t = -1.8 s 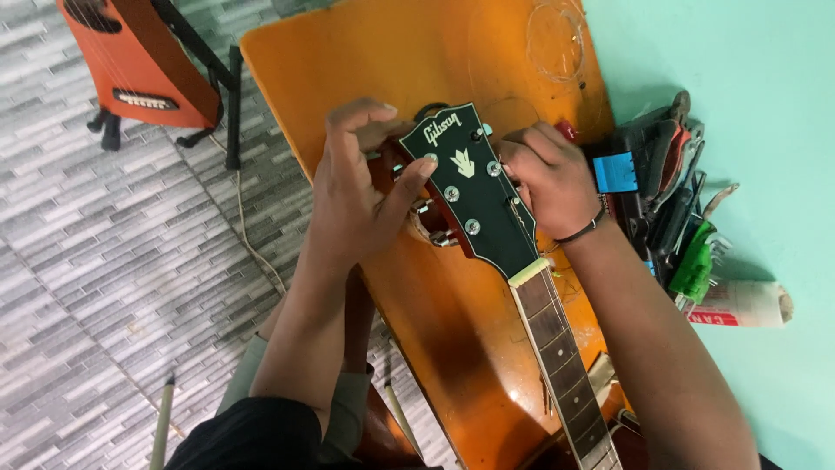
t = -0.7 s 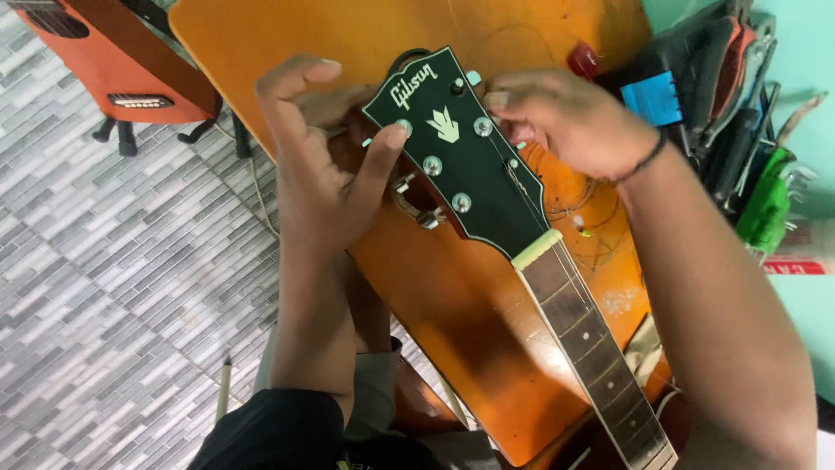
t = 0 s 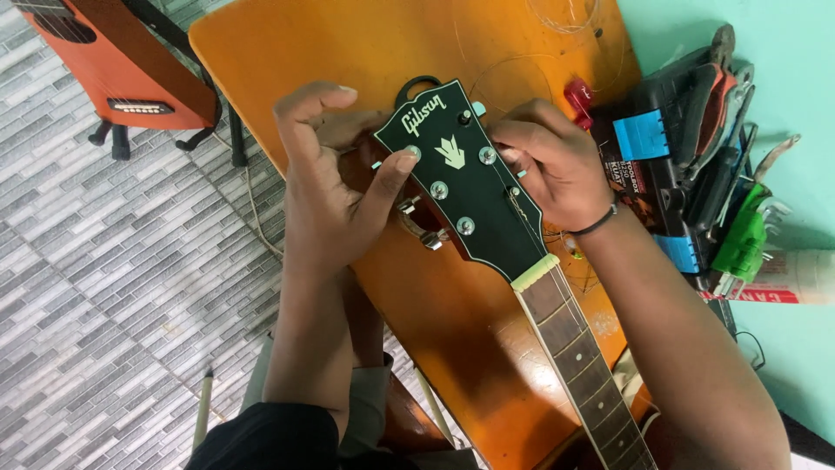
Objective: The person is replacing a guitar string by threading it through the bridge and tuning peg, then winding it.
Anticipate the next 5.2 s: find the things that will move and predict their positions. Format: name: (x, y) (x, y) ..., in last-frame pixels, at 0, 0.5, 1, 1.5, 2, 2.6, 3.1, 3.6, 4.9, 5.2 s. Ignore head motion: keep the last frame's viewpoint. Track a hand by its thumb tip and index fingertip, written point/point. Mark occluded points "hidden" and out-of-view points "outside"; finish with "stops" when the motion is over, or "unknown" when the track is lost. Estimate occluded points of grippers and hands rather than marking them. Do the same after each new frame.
Gibson acoustic guitar: (534, 270) (530, 272) (528, 275) (524, 270) (521, 278) stops
chrome tuning peg: (504, 149) (497, 143) (498, 146) (484, 137) stops
thin guitar string: (519, 210) (519, 210) (519, 210) (519, 210) (519, 210) (504, 178) stops
left hand: (409, 152)/(347, 104) (399, 148)/(335, 101) (401, 157)/(339, 108) (397, 151)/(339, 108) (393, 160)/(335, 117) (395, 162)/(335, 116) (399, 157)/(336, 111) (396, 156)/(334, 111) (394, 160)/(331, 113) (393, 163)/(328, 114)
right hand: (507, 145)/(491, 138) (484, 121)/(512, 154) (502, 140)/(498, 137) (497, 140)/(514, 157) (490, 102)/(509, 126) (485, 135)/(498, 146) (510, 150)/(505, 146) (502, 141)/(503, 146) (517, 125)/(496, 136) (527, 123)/(505, 146)

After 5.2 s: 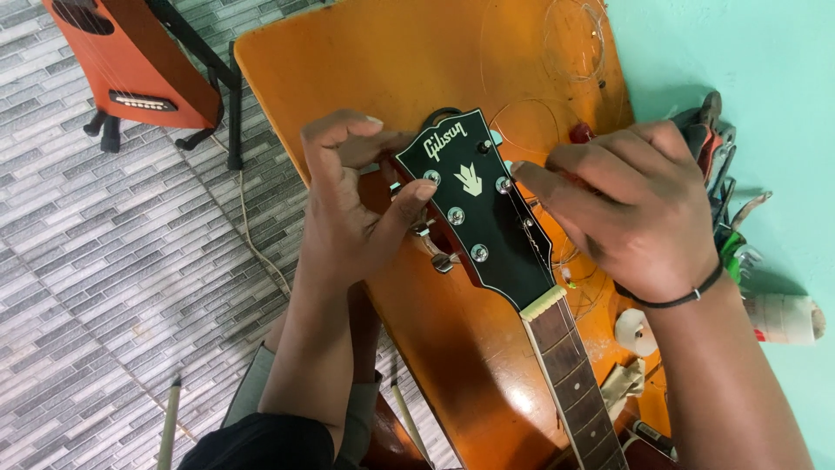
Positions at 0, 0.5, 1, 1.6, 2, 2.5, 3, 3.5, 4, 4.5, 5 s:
right hand: (550, 158)/(527, 177) (544, 158)/(520, 176) (531, 153)/(520, 177) (517, 174)/(513, 185) (513, 173)/(518, 189) (515, 153)/(518, 179) (516, 169)/(532, 192) (502, 151)/(488, 184) (529, 165)/(521, 172) (529, 161)/(508, 160) (523, 146)/(541, 188)

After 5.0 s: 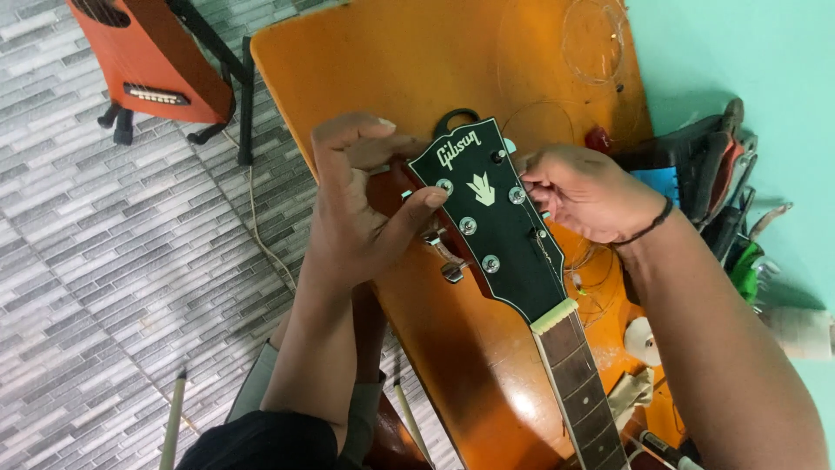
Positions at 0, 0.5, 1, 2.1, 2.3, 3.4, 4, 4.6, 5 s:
Gibson acoustic guitar: (553, 315) (553, 314) (554, 313) (551, 312) (551, 313) (549, 313) (557, 312) (556, 300) (536, 298)
chrome tuning peg: (530, 185) (528, 180) (531, 177) (530, 177) (530, 173) (527, 179) (529, 186) (535, 190) (553, 187)
left hand: (439, 193)/(387, 136) (438, 190)/(386, 130) (437, 187)/(389, 132) (437, 185)/(388, 132) (436, 183)/(391, 137) (433, 183)/(389, 140) (439, 189)/(400, 144) stops
right hand: (537, 152)/(553, 195) (535, 180)/(527, 193) (529, 165)/(543, 195) (532, 163)/(555, 189) (542, 176)/(528, 151) (535, 182)/(518, 162) (523, 161)/(541, 198) (537, 187)/(529, 167) (575, 202)/(573, 181)

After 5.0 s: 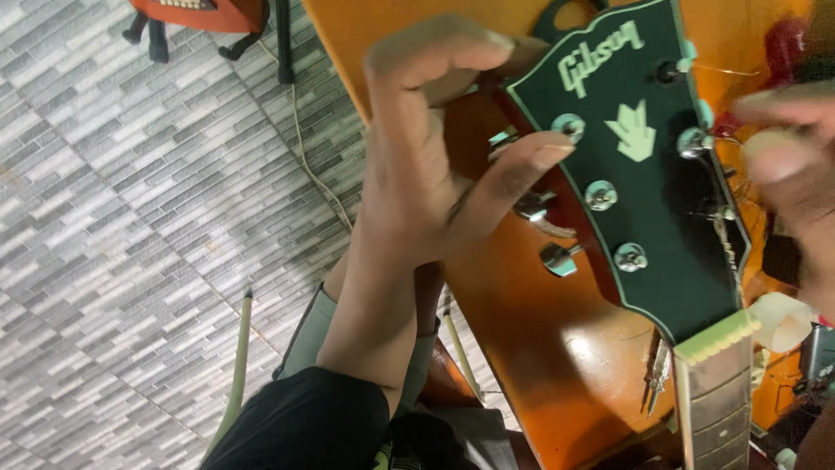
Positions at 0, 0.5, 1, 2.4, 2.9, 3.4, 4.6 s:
Gibson acoustic guitar: (715, 336) (687, 330) (700, 330) (678, 356) (687, 358) (685, 354) (688, 362)
thin guitar string: (720, 196) (726, 194) (714, 190) (680, 216) (677, 205) stops
left hand: (557, 141)/(486, 50) (549, 144)/(481, 57) (544, 143)/(474, 51) (533, 148)/(472, 51) (530, 152)/(465, 46) (543, 154)/(481, 49) (536, 156)/(475, 46)
right hand: (749, 141)/(740, 104) (716, 123)/(728, 116) (710, 113)/(731, 138) (717, 177)/(801, 119) (695, 170)/(766, 83) (740, 176)/(697, 114) (748, 171)/(691, 158)

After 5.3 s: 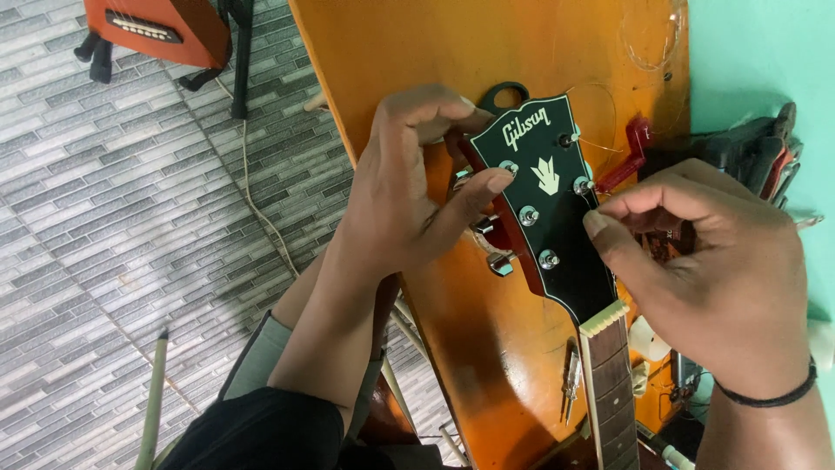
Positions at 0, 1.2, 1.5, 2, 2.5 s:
Gibson acoustic guitar: (601, 316) (574, 295) stops
thin guitar string: (596, 209) (563, 209) (564, 217) (561, 204) (567, 199)
left hand: (497, 178)/(459, 113) (536, 208)/(547, 185) (521, 208)/(546, 193) (521, 205)/(546, 181) (527, 205)/(535, 183)
right hand: (596, 218)/(606, 224) (551, 226)/(554, 213) (552, 226)/(548, 206) (557, 216)/(554, 212) (567, 210)/(571, 179)

